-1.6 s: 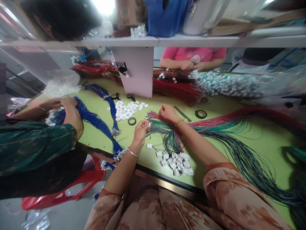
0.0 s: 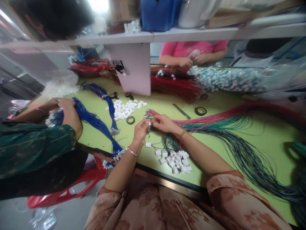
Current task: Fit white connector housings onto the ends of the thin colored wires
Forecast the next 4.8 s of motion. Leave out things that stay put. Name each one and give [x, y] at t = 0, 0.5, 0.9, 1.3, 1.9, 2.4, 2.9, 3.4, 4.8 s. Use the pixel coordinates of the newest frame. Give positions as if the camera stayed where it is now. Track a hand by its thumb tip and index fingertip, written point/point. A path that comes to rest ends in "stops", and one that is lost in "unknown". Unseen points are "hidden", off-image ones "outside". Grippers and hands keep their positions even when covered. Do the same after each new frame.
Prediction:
left hand: [150, 121]/[149, 121] [181, 161]/[185, 158] [128, 118]/[130, 117] [127, 118]/[129, 117] [145, 119]/[142, 117] [148, 121]/[147, 120] [146, 124]/[145, 123] [144, 124]/[144, 122] [147, 122]/[147, 121]
right hand: [151, 124]/[153, 126] [152, 131]/[152, 131] [152, 128]/[153, 129] [147, 119]/[147, 120] [150, 121]/[152, 124] [149, 121]/[153, 125] [151, 121]/[152, 124] [153, 118]/[153, 119] [151, 113]/[152, 116]

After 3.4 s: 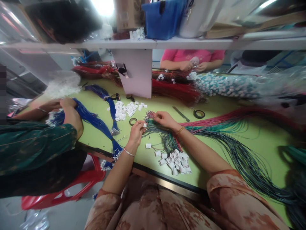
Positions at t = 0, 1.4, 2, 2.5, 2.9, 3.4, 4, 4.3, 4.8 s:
left hand: [145, 125]/[145, 123] [148, 123]/[148, 122] [148, 123]/[148, 122] [147, 123]/[147, 122] [149, 124]/[149, 123] [153, 127]/[153, 124] [150, 128]/[152, 125] [124, 120]/[127, 121] unknown
right hand: [154, 119]/[154, 120] [153, 115]/[153, 118] [157, 108]/[157, 110] [153, 125]/[153, 125] [152, 127]/[153, 127] [153, 124]/[155, 127] [154, 129]/[154, 129] [155, 126]/[155, 127] [153, 124]/[154, 125]

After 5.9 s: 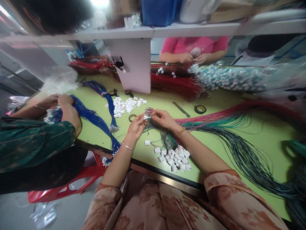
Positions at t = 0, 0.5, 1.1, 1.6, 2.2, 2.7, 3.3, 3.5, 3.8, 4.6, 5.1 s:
right hand: [151, 117]/[153, 118] [155, 114]/[157, 112] [156, 115]/[157, 114] [150, 120]/[151, 122] [151, 123]/[151, 126] [150, 122]/[150, 125] [152, 116]/[153, 116] [151, 120]/[152, 120] [153, 121]/[153, 122] [151, 122]/[152, 124] [157, 111]/[159, 113]

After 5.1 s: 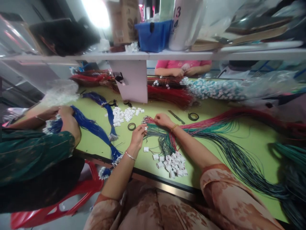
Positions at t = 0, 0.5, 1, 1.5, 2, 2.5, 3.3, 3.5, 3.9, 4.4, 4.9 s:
pile of empty white connector housings: [125, 115] [125, 115] [125, 115] [125, 115] [125, 115] [125, 115] [131, 113] [131, 114] [134, 114] [137, 113] [137, 113]
left hand: [147, 127]/[146, 125] [147, 127]/[147, 125] [146, 127]/[146, 126] [150, 128]/[150, 127] [155, 134]/[157, 132] [159, 139]/[161, 134] [125, 116]/[120, 110] [128, 115]/[122, 111] unknown
right hand: [155, 119]/[156, 121] [146, 116]/[147, 118] [151, 130]/[152, 129] [151, 131]/[153, 131] [152, 125]/[153, 128] [152, 132]/[152, 133] [151, 132]/[152, 133] [151, 132]/[152, 133] [148, 135]/[152, 134] [151, 135]/[153, 132] [151, 134]/[153, 132]

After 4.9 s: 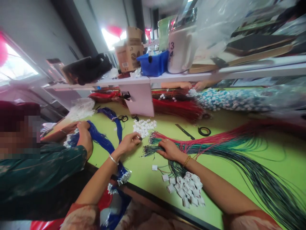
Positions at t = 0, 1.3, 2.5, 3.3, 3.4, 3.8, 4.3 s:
white connector housing: hidden hidden [138, 139] [149, 142] [149, 143] [151, 144] [152, 145]
thin black tape roll: [139, 139] [126, 132] stops
left hand: [138, 140]/[140, 138] [141, 134]/[140, 133] [136, 137]/[136, 137] [147, 140]/[149, 139] [148, 141]/[149, 139] [151, 141]/[152, 141] [152, 141]/[153, 141]
right hand: [157, 151]/[160, 149] [161, 150]/[162, 149] [155, 144]/[156, 144] [155, 145]/[156, 147] stops

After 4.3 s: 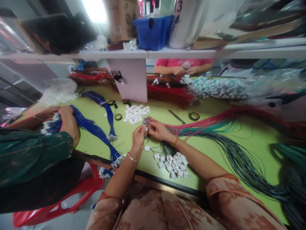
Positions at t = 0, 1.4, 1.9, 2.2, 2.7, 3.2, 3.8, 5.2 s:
thick black tape roll: [194, 116] [194, 116] [194, 116] [194, 116] [194, 116] [194, 116] [194, 116] [181, 114]
left hand: [147, 126]/[147, 126] [150, 127]/[150, 126] [148, 127]/[148, 126] [148, 127]/[149, 127] [149, 128]/[149, 127] [147, 127]/[147, 126] [150, 127]/[150, 127] [156, 131]/[155, 131]
right hand: [149, 130]/[150, 131] [152, 130]/[153, 132] [157, 121]/[157, 123] [158, 121]/[159, 123] [158, 117]/[159, 120] [151, 124]/[152, 125] [153, 132]/[154, 133] [182, 120]/[181, 120]

